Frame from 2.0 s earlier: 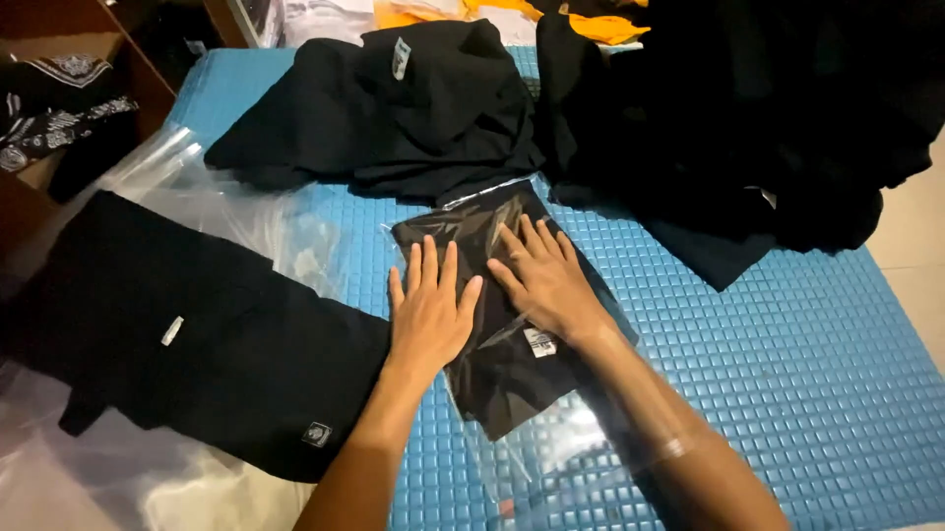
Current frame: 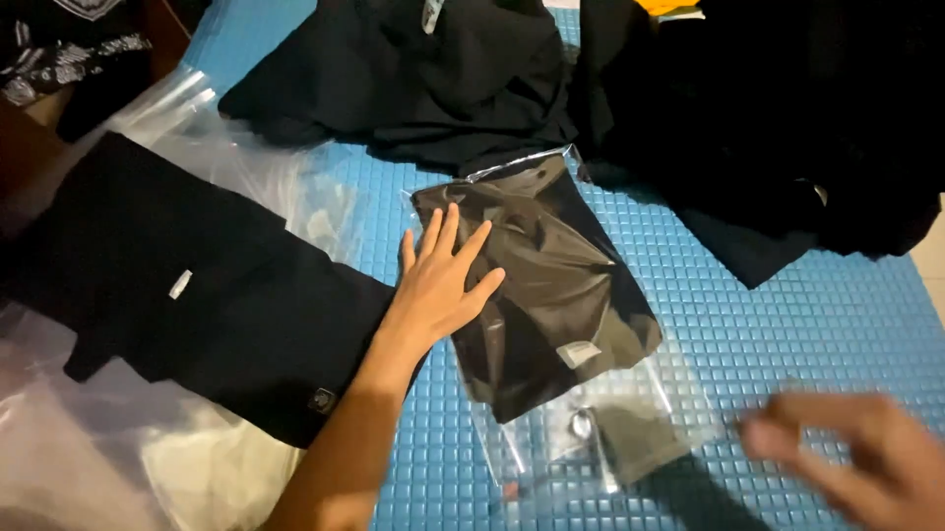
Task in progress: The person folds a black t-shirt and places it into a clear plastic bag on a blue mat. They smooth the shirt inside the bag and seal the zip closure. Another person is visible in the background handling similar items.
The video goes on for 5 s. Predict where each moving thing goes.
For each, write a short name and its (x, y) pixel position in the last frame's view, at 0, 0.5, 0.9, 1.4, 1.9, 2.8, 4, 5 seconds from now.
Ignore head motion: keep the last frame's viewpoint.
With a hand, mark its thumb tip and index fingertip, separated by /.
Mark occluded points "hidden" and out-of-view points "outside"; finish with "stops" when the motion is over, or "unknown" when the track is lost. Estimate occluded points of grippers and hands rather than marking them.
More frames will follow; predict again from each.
black t-shirt in clear plastic bag: (539, 302) (555, 316) (543, 326) (553, 318) (553, 317) (573, 333) (544, 298) (536, 297)
left hand: (500, 271)/(489, 221) (499, 257)/(504, 224) (470, 240)/(452, 198) (458, 220)/(435, 192) (533, 272)/(523, 225) (506, 338)/(512, 301) (520, 296)/(508, 240) (524, 443)/(528, 430)
right hand: (737, 437)/(723, 444) (618, 252)/(648, 215) (632, 283)/(642, 242) (642, 246)/(650, 232) (562, 274)/(570, 225) (615, 300)/(666, 285) (557, 256)/(563, 197) (590, 514)/(572, 491)

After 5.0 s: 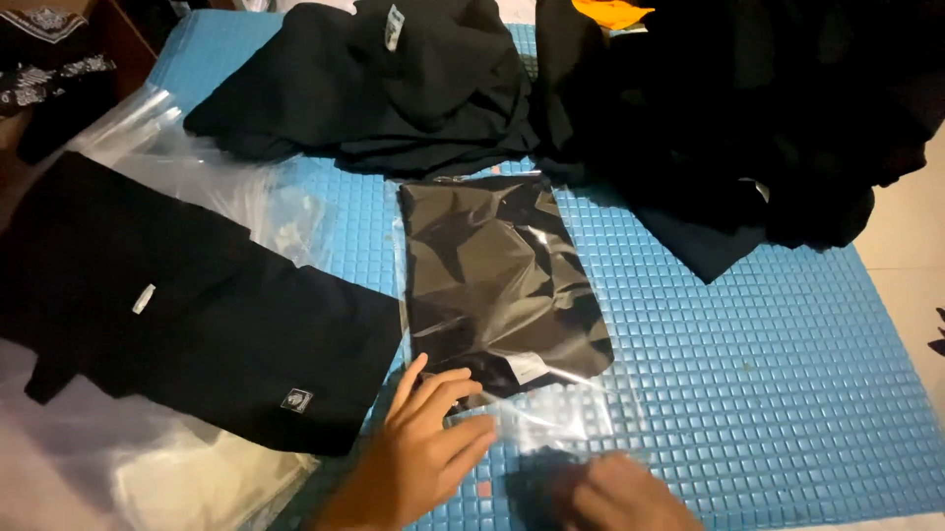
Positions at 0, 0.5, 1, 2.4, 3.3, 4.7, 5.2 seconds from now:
left hand: (489, 445)/(493, 432) (497, 403)/(507, 388) (499, 401)/(513, 385) (537, 423)/(552, 414) (510, 395)/(508, 337) (490, 373)/(465, 313) (491, 371)/(468, 312)
right hand: (558, 512)/(542, 491) (519, 442)/(514, 396) (542, 425)/(542, 384) (465, 334)/(497, 271) (470, 331)/(481, 288) (470, 261)/(479, 224) (497, 279)/(507, 235)

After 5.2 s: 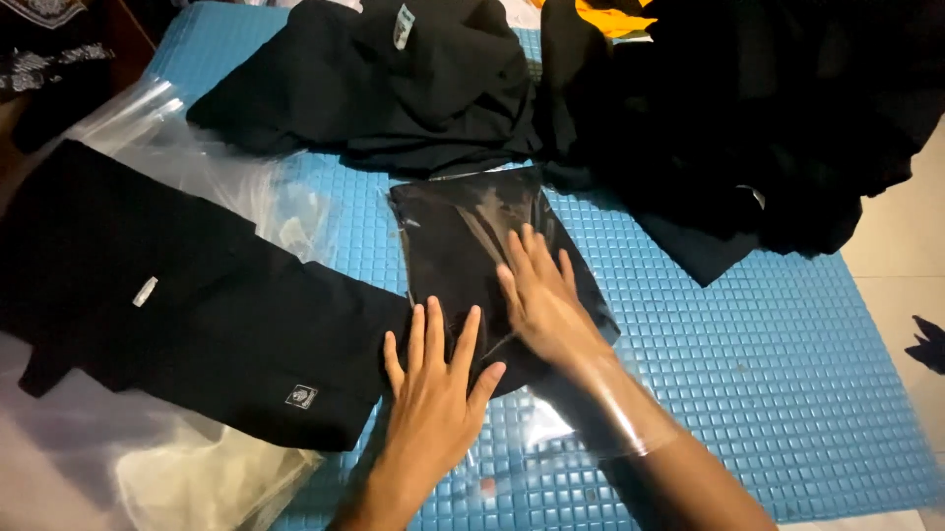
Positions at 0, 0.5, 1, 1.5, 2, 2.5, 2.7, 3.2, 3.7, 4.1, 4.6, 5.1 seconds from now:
black t-shirt in clear plastic bag: (498, 298) (500, 299) (497, 298) (505, 308) (504, 311) (504, 310) (507, 309) (509, 313) (520, 325) (522, 321) (516, 317) (523, 325)
left hand: (498, 368)/(475, 310) (484, 371)/(459, 313) (458, 370)/(449, 320) (458, 371)/(447, 321) (459, 371)/(447, 321) (459, 375)/(447, 325) (459, 383)/(450, 331) (462, 271)/(443, 233) (417, 253)/(409, 224) (477, 268)/(460, 221) (489, 289)/(467, 240) (476, 283)/(462, 236)
right hand: (505, 277)/(513, 234) (519, 344)/(515, 314) (479, 388)/(461, 354) (502, 407)/(496, 379) (516, 427)/(508, 403) (543, 411)/(572, 337) (591, 462)/(583, 378) (560, 273)/(588, 241) (573, 269)/(576, 273) (564, 266)/(586, 216) (527, 289)/(536, 238) (577, 256)/(584, 225)

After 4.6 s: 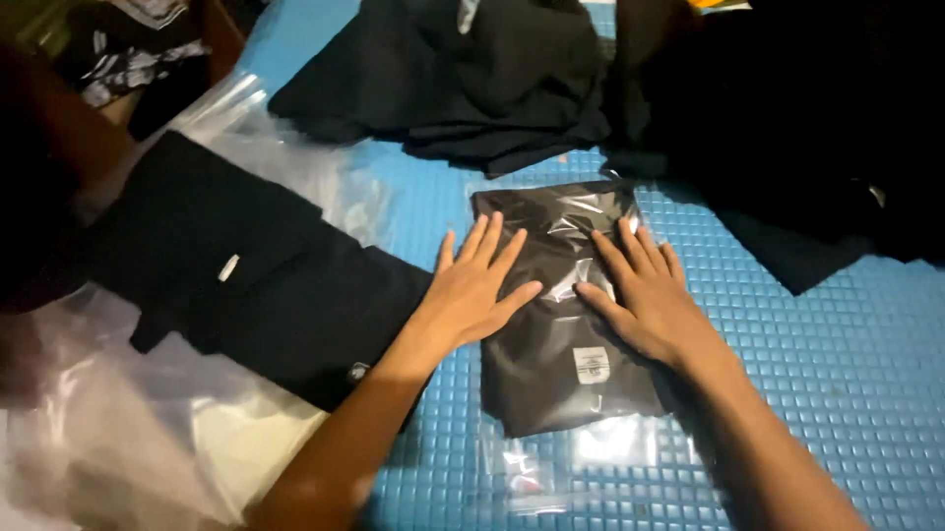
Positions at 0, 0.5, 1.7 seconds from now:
black t-shirt in clear plastic bag: (569, 317) (575, 326) (835, 417)
left hand: (541, 286)/(522, 234) (527, 279)/(516, 230) (821, 400)/(803, 325)
right hand: (581, 289)/(595, 235) (640, 257)/(651, 222) (921, 395)/outside

